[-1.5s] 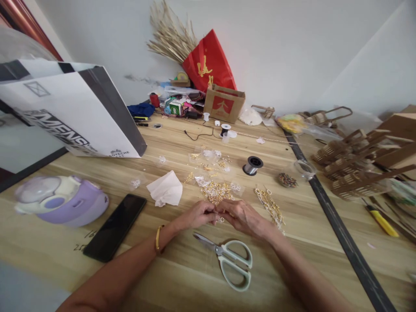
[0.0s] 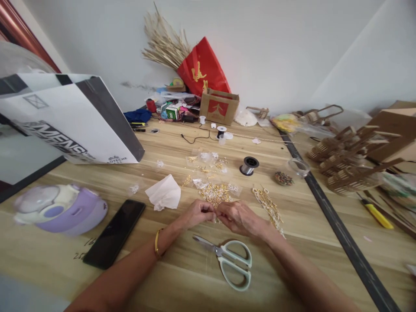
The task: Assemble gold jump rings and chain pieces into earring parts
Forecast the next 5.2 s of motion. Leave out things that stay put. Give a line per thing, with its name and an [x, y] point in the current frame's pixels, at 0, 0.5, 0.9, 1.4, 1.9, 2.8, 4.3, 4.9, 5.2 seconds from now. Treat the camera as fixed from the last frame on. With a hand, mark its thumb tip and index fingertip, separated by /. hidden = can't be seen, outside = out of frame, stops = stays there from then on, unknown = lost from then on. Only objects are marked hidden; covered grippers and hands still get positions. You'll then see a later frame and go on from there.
left hand: [218, 217]/[215, 221] [218, 214]/[217, 217] [219, 212]/[215, 215] [216, 210]/[216, 214] [213, 209]/[216, 213] [215, 204]/[213, 211] [216, 204]/[212, 204] [214, 208]/[212, 207] [215, 214]/[210, 208]
right hand: [221, 215]/[221, 220] [218, 219]/[216, 209] [219, 218]/[218, 213] [218, 207]/[217, 210] [218, 210]/[215, 215] [219, 208]/[219, 210] [216, 208]/[213, 214] [216, 212]/[211, 212] [215, 212]/[214, 215]

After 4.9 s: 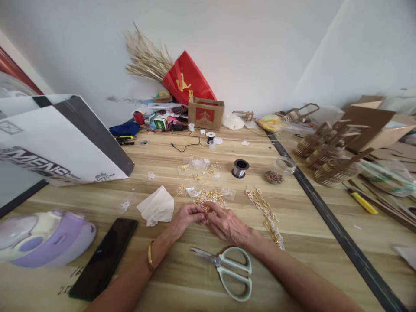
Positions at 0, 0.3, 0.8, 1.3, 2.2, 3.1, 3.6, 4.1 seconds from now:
right hand: [210, 221]/[206, 221] [209, 221]/[208, 224] [211, 219]/[209, 223] [210, 220]/[211, 226] [209, 214]/[210, 219] [207, 213]/[210, 218] [207, 215]/[212, 223] [210, 218]/[207, 224]

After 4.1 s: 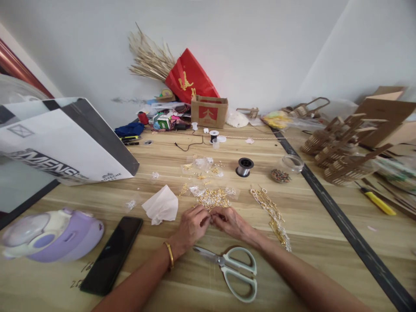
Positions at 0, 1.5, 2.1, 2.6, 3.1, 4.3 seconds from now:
left hand: [208, 217]/[209, 222] [213, 216]/[213, 219] [211, 216]/[210, 216] [211, 216]/[212, 216] [209, 214]/[212, 214] [213, 217]/[213, 219]

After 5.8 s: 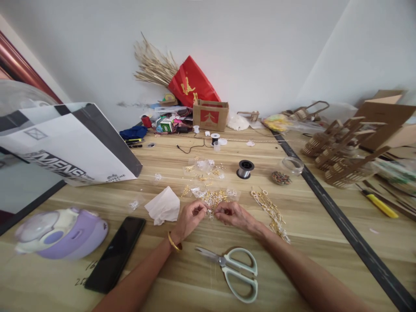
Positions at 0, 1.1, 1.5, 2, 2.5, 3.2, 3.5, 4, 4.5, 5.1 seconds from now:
left hand: [206, 210]/[207, 215] [210, 211]/[208, 216] [212, 213]/[210, 218] [212, 214]/[210, 218] [209, 213]/[209, 218] [208, 205]/[210, 210] [214, 214]/[214, 205] [214, 215]/[212, 215] stops

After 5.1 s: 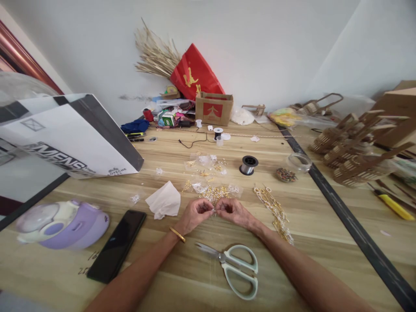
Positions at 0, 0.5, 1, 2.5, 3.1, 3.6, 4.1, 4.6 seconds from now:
pale green handled scissors: [228, 261] [228, 261] [228, 261] [228, 261] [228, 262] [246, 249] [242, 241] [232, 234]
small gold earring piece: [214, 213] [215, 213] [216, 214] [211, 215] [210, 216] [209, 215] [210, 209] [207, 208]
left hand: [215, 213]/[213, 211] [214, 213]/[215, 210] [216, 214]/[215, 214] [215, 218]/[212, 217] [212, 215]/[211, 213] [212, 215]/[210, 212] [211, 214]/[210, 204] [211, 215]/[206, 203]
right hand: [216, 213]/[218, 214] [217, 213]/[219, 214] [216, 214]/[219, 215] [226, 202]/[223, 201] [244, 278]/[224, 259] [254, 283]/[237, 247] [241, 266]/[234, 239] [227, 249]/[224, 235]

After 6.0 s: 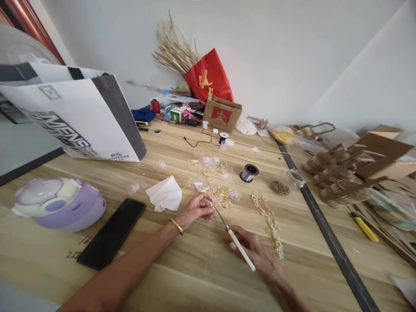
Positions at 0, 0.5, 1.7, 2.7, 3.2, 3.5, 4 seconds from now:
pale green handled scissors: [231, 234] [236, 232] [234, 234] [229, 230] [230, 231] [229, 230] [226, 245]
left hand: [216, 210]/[212, 203] [214, 207]/[214, 206] [213, 202]/[211, 203] [218, 208]/[215, 210] [218, 208]/[215, 210] [219, 209]/[217, 211] [214, 204]/[212, 203]
right hand: [229, 244]/[225, 236] [239, 241]/[226, 235] [234, 247]/[228, 226] [230, 237]/[227, 221] [230, 239]/[227, 221] [230, 238]/[226, 221] [227, 253]/[221, 236]

